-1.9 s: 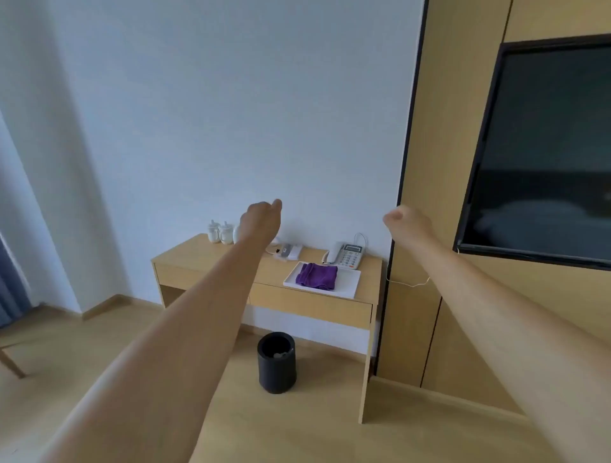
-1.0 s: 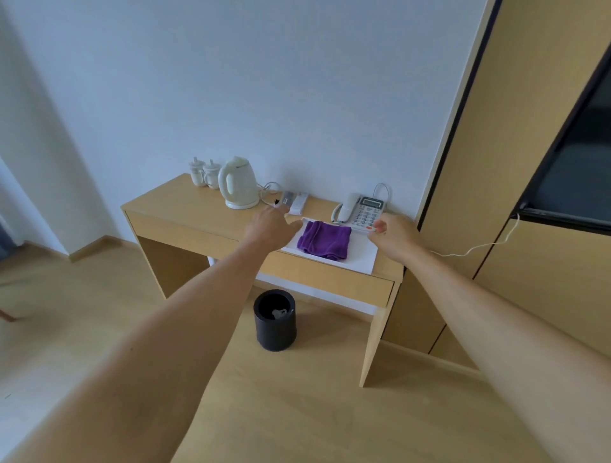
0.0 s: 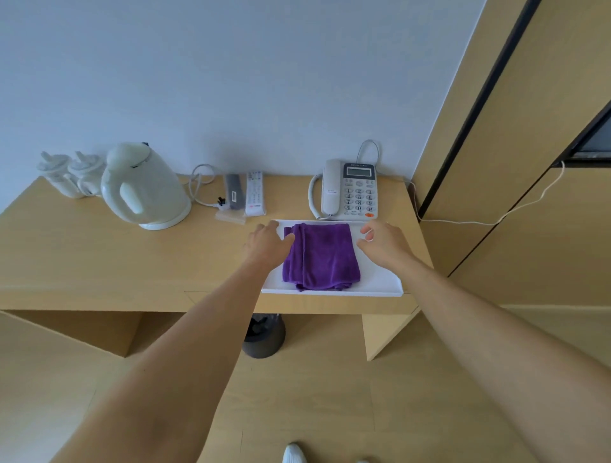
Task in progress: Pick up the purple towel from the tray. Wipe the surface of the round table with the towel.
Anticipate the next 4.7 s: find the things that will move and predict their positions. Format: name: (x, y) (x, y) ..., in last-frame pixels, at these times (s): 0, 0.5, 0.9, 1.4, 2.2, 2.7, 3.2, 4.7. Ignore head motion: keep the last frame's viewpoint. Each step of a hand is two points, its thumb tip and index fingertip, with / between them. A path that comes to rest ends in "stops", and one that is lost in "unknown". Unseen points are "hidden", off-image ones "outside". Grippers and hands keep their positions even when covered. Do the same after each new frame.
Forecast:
purple towel: (321, 256) (321, 256) (321, 256) (321, 256) (303, 238) (40, 299) hidden hidden
left hand: (291, 234)/(276, 223) (280, 242)/(265, 234) (262, 265)/(261, 256) (288, 244)/(280, 244) (289, 233)/(283, 216) outside unknown
right hand: (360, 239)/(363, 232) (370, 247)/(374, 236) (396, 263)/(398, 256) (372, 251)/(377, 246) (311, 223)/(310, 224) (36, 249)/(21, 237) unknown

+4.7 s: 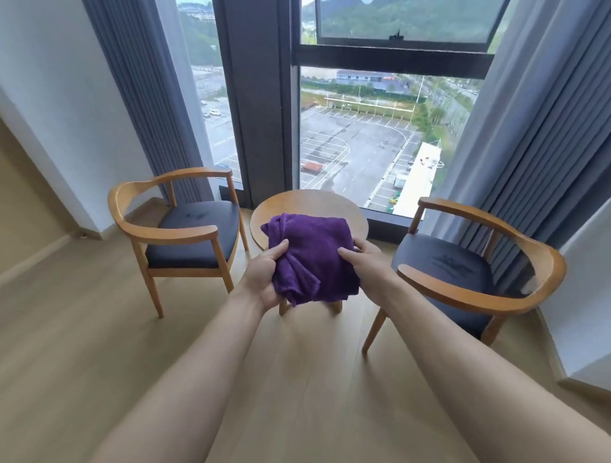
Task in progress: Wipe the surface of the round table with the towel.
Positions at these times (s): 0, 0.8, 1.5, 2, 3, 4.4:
purple towel: (311, 258) (287, 202) (283, 223) (277, 220) (284, 199) (310, 206)
left hand: (290, 243)/(297, 242) (277, 190)/(279, 190) (288, 219)/(285, 217) (283, 216)/(280, 208) (295, 197)/(288, 191) (316, 207)/(318, 200)
right hand: (338, 249)/(336, 240) (304, 198)/(306, 192) (297, 224)/(297, 218) (303, 230)/(310, 218) (301, 240)/(309, 232) (305, 228)/(312, 214)

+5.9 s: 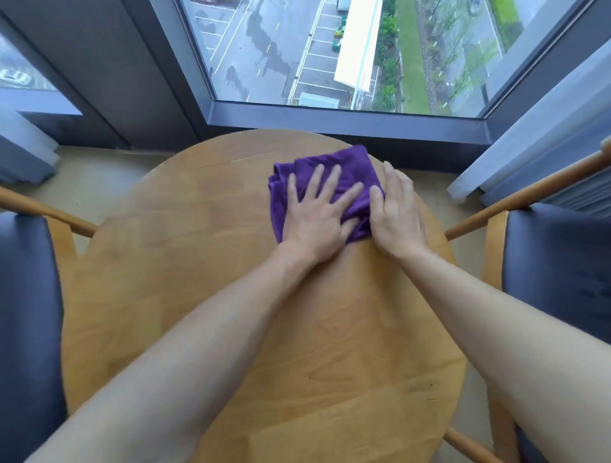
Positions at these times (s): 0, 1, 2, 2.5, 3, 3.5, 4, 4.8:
purple towel: (325, 198) (141, 265) (115, 377) (171, 455) (355, 396) (357, 345) (328, 444) (352, 453)
left hand: (355, 219)/(354, 186) (172, 281)/(162, 245) (158, 384)/(133, 345) outside/(204, 434) (408, 417)/(384, 361) (213, 373)/(198, 335) (204, 372)/(198, 335) (203, 372)/(199, 334)
right hand: (375, 186)/(386, 162) (330, 239)/(343, 204) (279, 314)/(290, 270) (289, 310)/(290, 277) (352, 312)/(355, 282) (373, 343)/(376, 320) (276, 462)/(301, 380) (297, 461)/(324, 392)

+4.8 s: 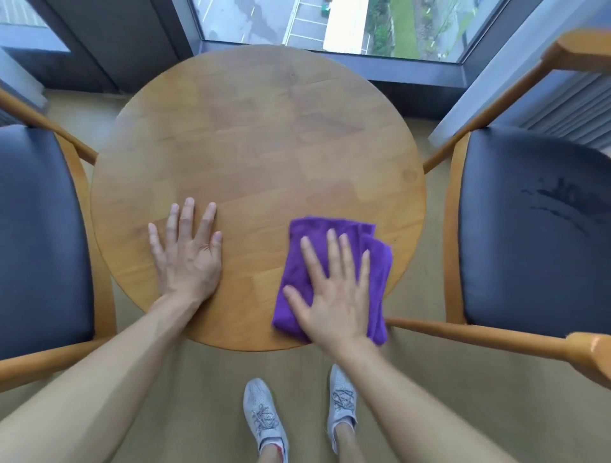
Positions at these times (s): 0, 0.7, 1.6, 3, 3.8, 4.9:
purple towel: (332, 280) (371, 141) (281, 146) (269, 66) (288, 66) (409, 191)
left hand: (213, 234)/(208, 207) (214, 233)/(208, 208) (230, 188)/(223, 162) (210, 141)/(196, 115) (253, 110)/(202, 87) (326, 118)/(299, 84)
right hand: (290, 288)/(311, 240) (334, 131)/(354, 105) (245, 156)/(248, 123) (231, 52)/(245, 40) (251, 39)/(271, 45) (419, 148)/(432, 158)

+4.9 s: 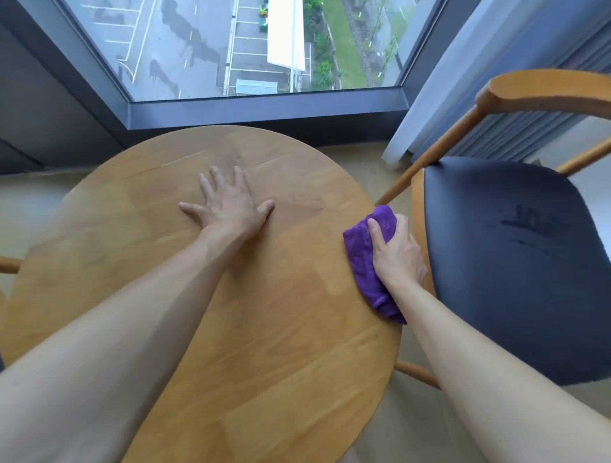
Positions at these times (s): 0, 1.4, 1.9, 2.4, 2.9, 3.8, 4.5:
purple towel: (374, 263) (338, 395) outside outside outside (45, 338) (105, 192)
left hand: (271, 199)/(235, 166) (314, 417)/(296, 377) outside outside outside (28, 327)/(4, 354) (127, 167)/(101, 179)
right hand: (375, 219)/(391, 221) (360, 373)/(378, 394) (282, 454)/outside (256, 437)/(259, 416) (250, 395)/(245, 344) (179, 304)/(177, 273) (178, 273)/(185, 233)

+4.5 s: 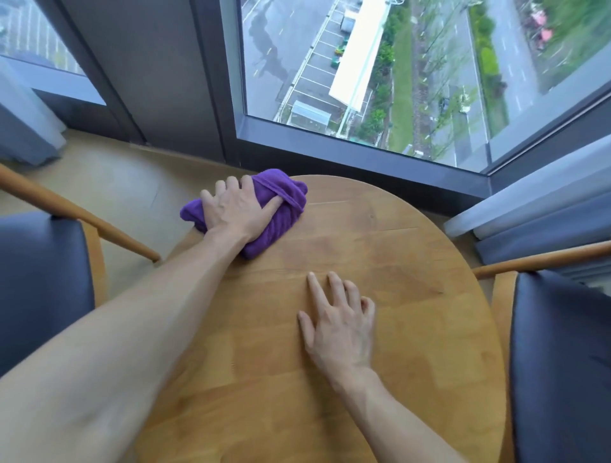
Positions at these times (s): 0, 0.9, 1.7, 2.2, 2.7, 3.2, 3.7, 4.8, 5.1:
purple towel: (248, 211) (322, 192) (266, 259) (393, 298) (196, 295) (376, 251) (329, 202) (196, 256) (358, 264)
left hand: (281, 198)/(244, 196) (361, 189)/(324, 172) (294, 283)/(278, 238) (429, 327)/(409, 278) (232, 303)/(201, 268) (402, 270)/(397, 234) (364, 208)/(341, 180) (231, 263)/(206, 237) (390, 288)/(372, 251)
right hand: (301, 314)/(314, 276) (372, 263)/(371, 238) (414, 258)/(408, 242) (433, 253)/(422, 231) (442, 254)/(423, 232) (471, 250)/(459, 226) (516, 258)/(503, 238) (474, 254)/(456, 247) (470, 252)/(451, 247)

